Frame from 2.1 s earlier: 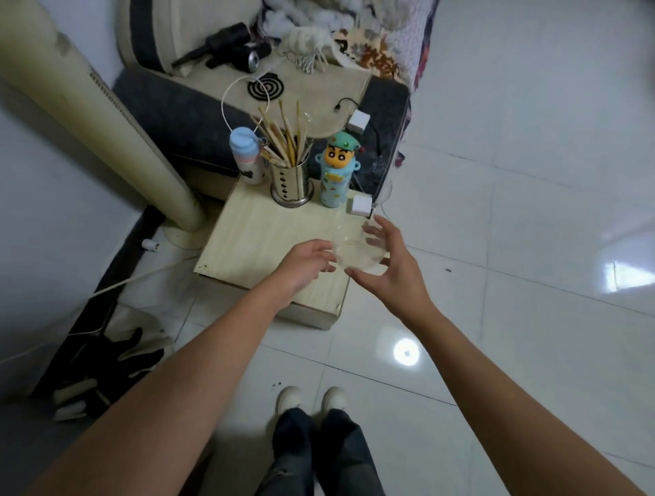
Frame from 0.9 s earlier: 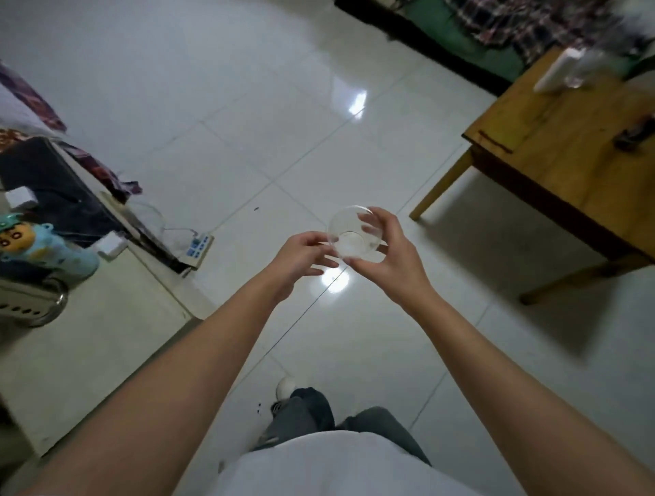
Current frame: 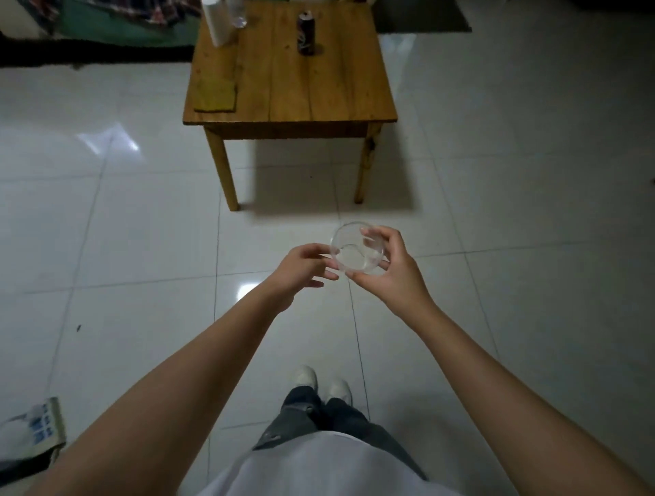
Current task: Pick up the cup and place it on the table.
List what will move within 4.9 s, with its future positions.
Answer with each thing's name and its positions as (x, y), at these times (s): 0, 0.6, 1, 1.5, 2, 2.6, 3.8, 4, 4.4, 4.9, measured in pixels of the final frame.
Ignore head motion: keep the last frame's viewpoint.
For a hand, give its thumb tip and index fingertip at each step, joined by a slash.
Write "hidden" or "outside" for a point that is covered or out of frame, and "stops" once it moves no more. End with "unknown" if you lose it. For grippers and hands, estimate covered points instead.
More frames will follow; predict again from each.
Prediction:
clear plastic cup: (357, 248) (450, 243) (511, 190) (570, 123) (569, 61) outside outside outside outside outside
left hand: (330, 266)/(339, 254) (410, 247)/(423, 246) (469, 201)/(479, 200) (535, 136)/(546, 133) (540, 77)/(546, 76) (528, 13)/(531, 16) outside outside outside outside
right hand: (343, 272)/(364, 230) (431, 256)/(463, 230) (494, 204)/(520, 180) (559, 136)/(578, 113) (560, 71)/(575, 54) (547, 5)/outside outside outside outside outside

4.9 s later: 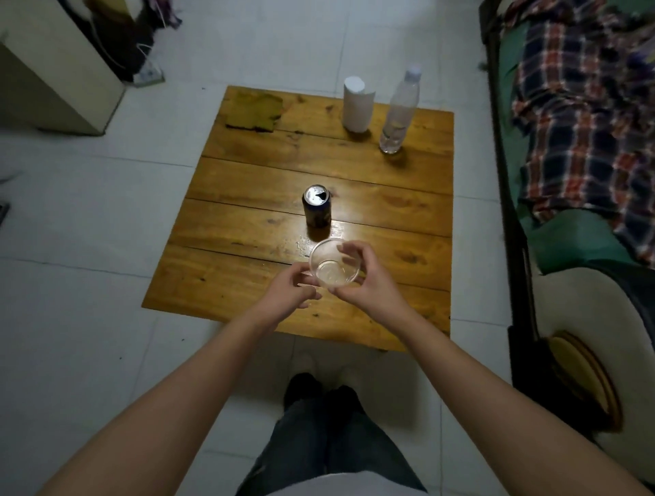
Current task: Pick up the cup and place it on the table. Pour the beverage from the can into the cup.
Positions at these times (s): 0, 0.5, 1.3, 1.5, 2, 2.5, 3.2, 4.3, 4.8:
clear plastic cup: (335, 264) (308, 247) (283, 230) (279, 226) (280, 224) (276, 223) (281, 212) (323, 179) (320, 157)
blue Pepsi can: (317, 207) (317, 207) (317, 207) (317, 207) (318, 204) (319, 207) (333, 196) (411, 161) (433, 130)
left hand: (318, 292)/(319, 266) (310, 273)/(304, 240) (290, 248)/(278, 220) (286, 242)/(275, 217) (287, 240)/(276, 217) (283, 238)/(273, 216) (289, 231)/(278, 205) (333, 215)/(321, 165) (329, 196)/(318, 142)
right hand: (323, 288)/(339, 246) (302, 267)/(311, 228) (327, 233)/(337, 203) (322, 226)/(332, 190) (312, 222)/(322, 191) (312, 227)/(322, 192) (318, 215)/(335, 178) (375, 177)/(428, 122) (381, 146)/(459, 71)

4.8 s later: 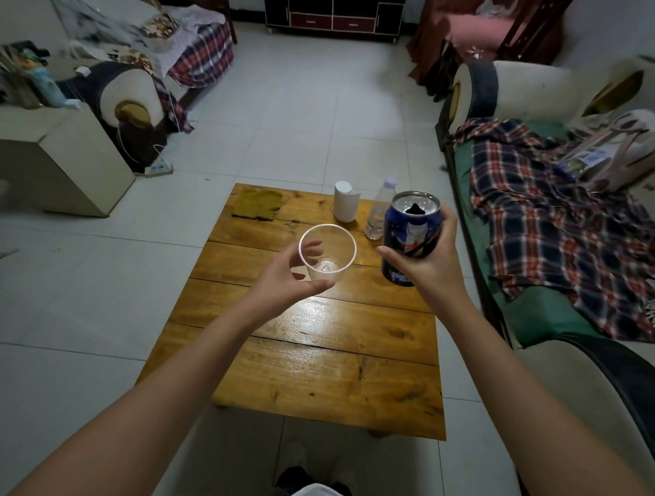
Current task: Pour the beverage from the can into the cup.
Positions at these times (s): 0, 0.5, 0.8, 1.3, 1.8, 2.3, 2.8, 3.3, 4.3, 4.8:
clear plastic cup: (327, 254) (339, 242) (345, 246) (348, 246) (346, 248) (346, 250) (345, 248) stops
blue Pepsi can: (410, 238) (411, 189) (409, 201) (406, 209) (405, 208) (405, 208) (404, 205) (402, 200) stops
left hand: (335, 283)/(325, 242) (346, 272)/(339, 234) (353, 276)/(345, 231) (355, 277)/(347, 229) (354, 276)/(346, 230) (353, 277)/(343, 232) (352, 274)/(342, 229) stops
right hand: (376, 249)/(424, 200) (393, 213)/(424, 155) (393, 225)/(424, 166) (397, 231)/(416, 173) (398, 231)/(412, 173) (399, 230)/(408, 176) (398, 228)/(405, 173) (397, 221)/(401, 165) stops

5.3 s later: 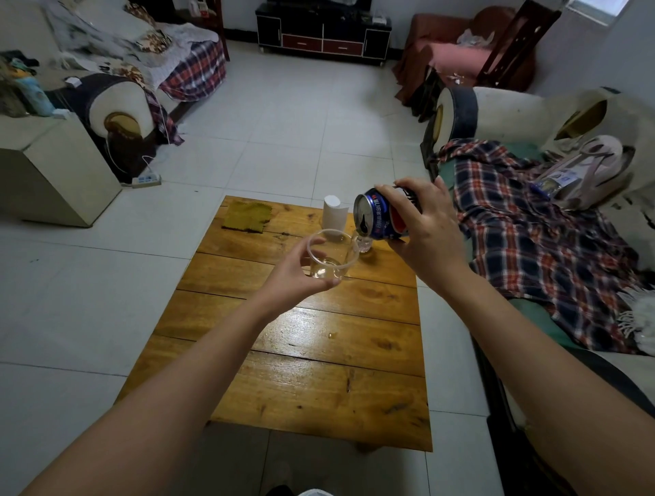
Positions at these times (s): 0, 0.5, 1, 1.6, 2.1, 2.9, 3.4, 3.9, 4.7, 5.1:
clear plastic cup: (331, 256) (330, 259) (328, 260) (326, 259) (325, 260) (330, 258) (331, 258) (323, 253) (311, 260) (308, 279)
blue Pepsi can: (388, 213) (387, 214) (386, 215) (382, 212) (380, 211) (384, 211) (384, 211) (386, 215) (386, 247) (378, 266)
left hand: (340, 283)/(329, 240) (340, 287)/(327, 245) (338, 289)/(326, 247) (336, 288)/(323, 246) (334, 288)/(322, 246) (339, 286)/(328, 245) (340, 286)/(329, 245) (334, 281)/(320, 242) (321, 285)/(308, 250) (318, 301)/(304, 270)
right hand: (386, 229)/(385, 180) (386, 231)/(385, 181) (386, 232)/(383, 182) (383, 231)/(379, 180) (383, 229)/(377, 179) (387, 227)/(380, 179) (386, 228)/(379, 181) (377, 236)/(388, 184) (364, 262)/(395, 222) (358, 279)/(388, 244)

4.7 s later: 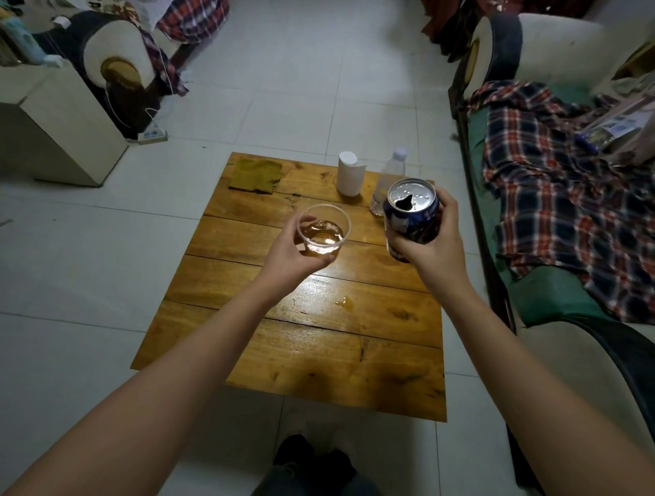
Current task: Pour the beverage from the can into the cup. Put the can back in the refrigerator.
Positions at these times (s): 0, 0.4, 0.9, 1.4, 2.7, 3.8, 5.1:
clear plastic cup: (322, 230) (319, 250) (310, 276) (308, 280) (308, 285) (308, 285) hidden
blue Pepsi can: (411, 217) (400, 238) (377, 272) (363, 275) (314, 238) outside outside
left hand: (334, 260)/(319, 218) (331, 274)/(315, 239) (319, 293)/(307, 267) (317, 293)/(305, 270) (283, 279)/(295, 259) outside outside
right hand: (385, 235)/(424, 186) (377, 253)/(414, 212) (360, 283)/(389, 252) (347, 288)/(373, 259) (293, 260)/(324, 206) outside outside

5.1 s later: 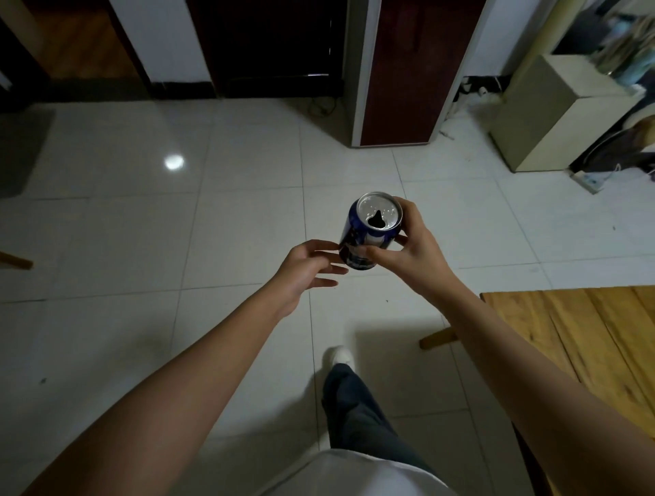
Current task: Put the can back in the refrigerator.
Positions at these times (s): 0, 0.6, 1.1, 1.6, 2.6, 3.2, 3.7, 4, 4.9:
blue Pepsi can: (369, 230) (370, 93) (336, 21) outside outside outside outside outside outside
left hand: (323, 268)/(338, 250) (339, 137)/(347, 128) (313, 60)/(321, 54) (319, 17)/(326, 13) outside outside outside outside outside
right hand: (358, 250)/(378, 200) (363, 107)/(374, 72) (329, 30)/(343, 6) outside outside outside outside outside outside

